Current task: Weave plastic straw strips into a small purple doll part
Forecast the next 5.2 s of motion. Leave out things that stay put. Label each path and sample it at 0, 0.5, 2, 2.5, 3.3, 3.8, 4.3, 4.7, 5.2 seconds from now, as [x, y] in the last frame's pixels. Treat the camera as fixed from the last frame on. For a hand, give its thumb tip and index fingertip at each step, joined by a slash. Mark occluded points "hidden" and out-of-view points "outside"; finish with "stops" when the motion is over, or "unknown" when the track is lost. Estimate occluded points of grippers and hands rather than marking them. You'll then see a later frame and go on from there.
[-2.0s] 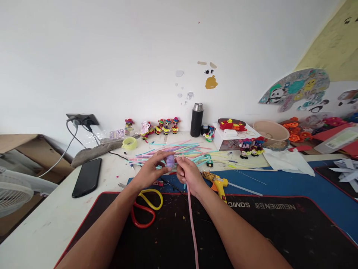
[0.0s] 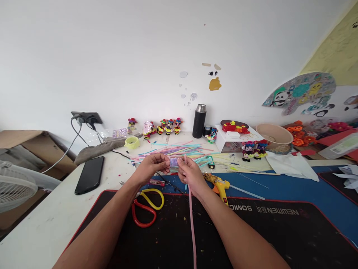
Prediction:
left hand: [173, 163]/[169, 163] [172, 164]/[168, 163] [172, 166]/[167, 165] [173, 168]/[167, 166] [170, 160]/[169, 161] [169, 155]/[173, 158] [171, 162]/[169, 157] [173, 162]/[172, 160] [172, 160]/[171, 161]

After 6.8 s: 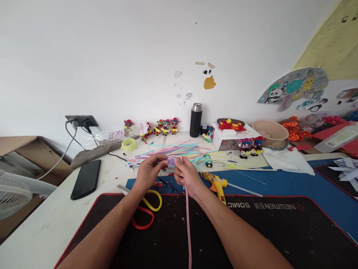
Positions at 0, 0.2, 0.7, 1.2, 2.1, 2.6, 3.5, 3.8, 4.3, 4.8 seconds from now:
left hand: [169, 161]/[167, 160] [169, 161]/[168, 160] [171, 162]/[169, 161] [175, 168]/[171, 162] [172, 164]/[173, 162] [174, 162]/[170, 164] [173, 160]/[168, 167] [172, 161]/[167, 167] [164, 160]/[165, 160] [168, 161]/[164, 159]

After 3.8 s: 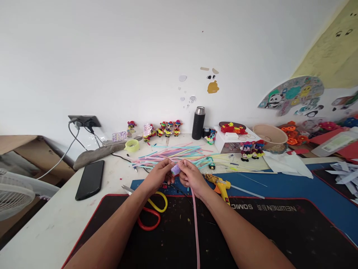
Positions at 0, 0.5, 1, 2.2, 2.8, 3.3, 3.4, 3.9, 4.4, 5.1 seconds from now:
left hand: [178, 162]/[172, 169] [169, 161]/[170, 161] [174, 162]/[170, 161] [175, 162]/[167, 162] [173, 161]/[169, 160] [174, 162]/[170, 161] [175, 162]/[169, 162] [172, 162]/[169, 161] [175, 162]/[170, 162] [175, 161]/[170, 161]

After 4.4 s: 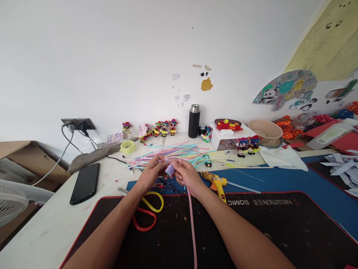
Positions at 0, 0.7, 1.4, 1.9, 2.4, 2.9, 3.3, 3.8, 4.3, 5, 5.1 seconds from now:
left hand: [169, 161]/[165, 162] [170, 160]/[165, 160] [171, 159]/[163, 162] [167, 158]/[164, 163] [168, 160]/[166, 160] [172, 170]/[176, 160] [175, 175]/[173, 161] [177, 175]/[176, 160] [172, 166]/[176, 157] [171, 163]/[175, 157] [171, 162]/[175, 157]

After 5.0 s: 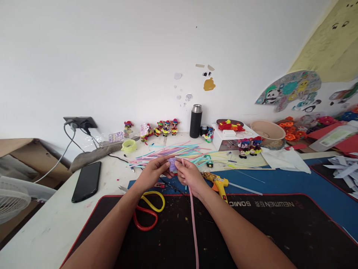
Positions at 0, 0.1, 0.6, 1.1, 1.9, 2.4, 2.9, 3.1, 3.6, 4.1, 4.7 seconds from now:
left hand: [173, 163]/[177, 157] [173, 162]/[177, 156] [171, 162]/[177, 159] [175, 173]/[176, 154] stops
right hand: [173, 160]/[173, 162] [173, 160]/[174, 163] [173, 161]/[176, 166] [174, 160]/[179, 167] [173, 162]/[179, 168] [173, 163]/[176, 167] [174, 161]/[177, 169] stops

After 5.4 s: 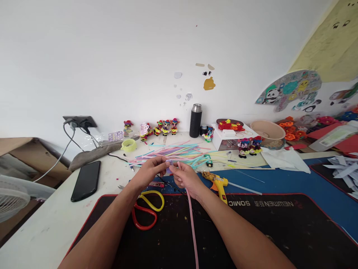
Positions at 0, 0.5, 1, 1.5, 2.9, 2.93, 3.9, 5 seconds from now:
left hand: [173, 162]/[169, 167] [172, 163]/[168, 166] [171, 161]/[170, 163] [167, 156]/[167, 163] [174, 168]/[172, 157] [174, 168]/[172, 157] [171, 162]/[174, 156] [172, 170]/[175, 158]

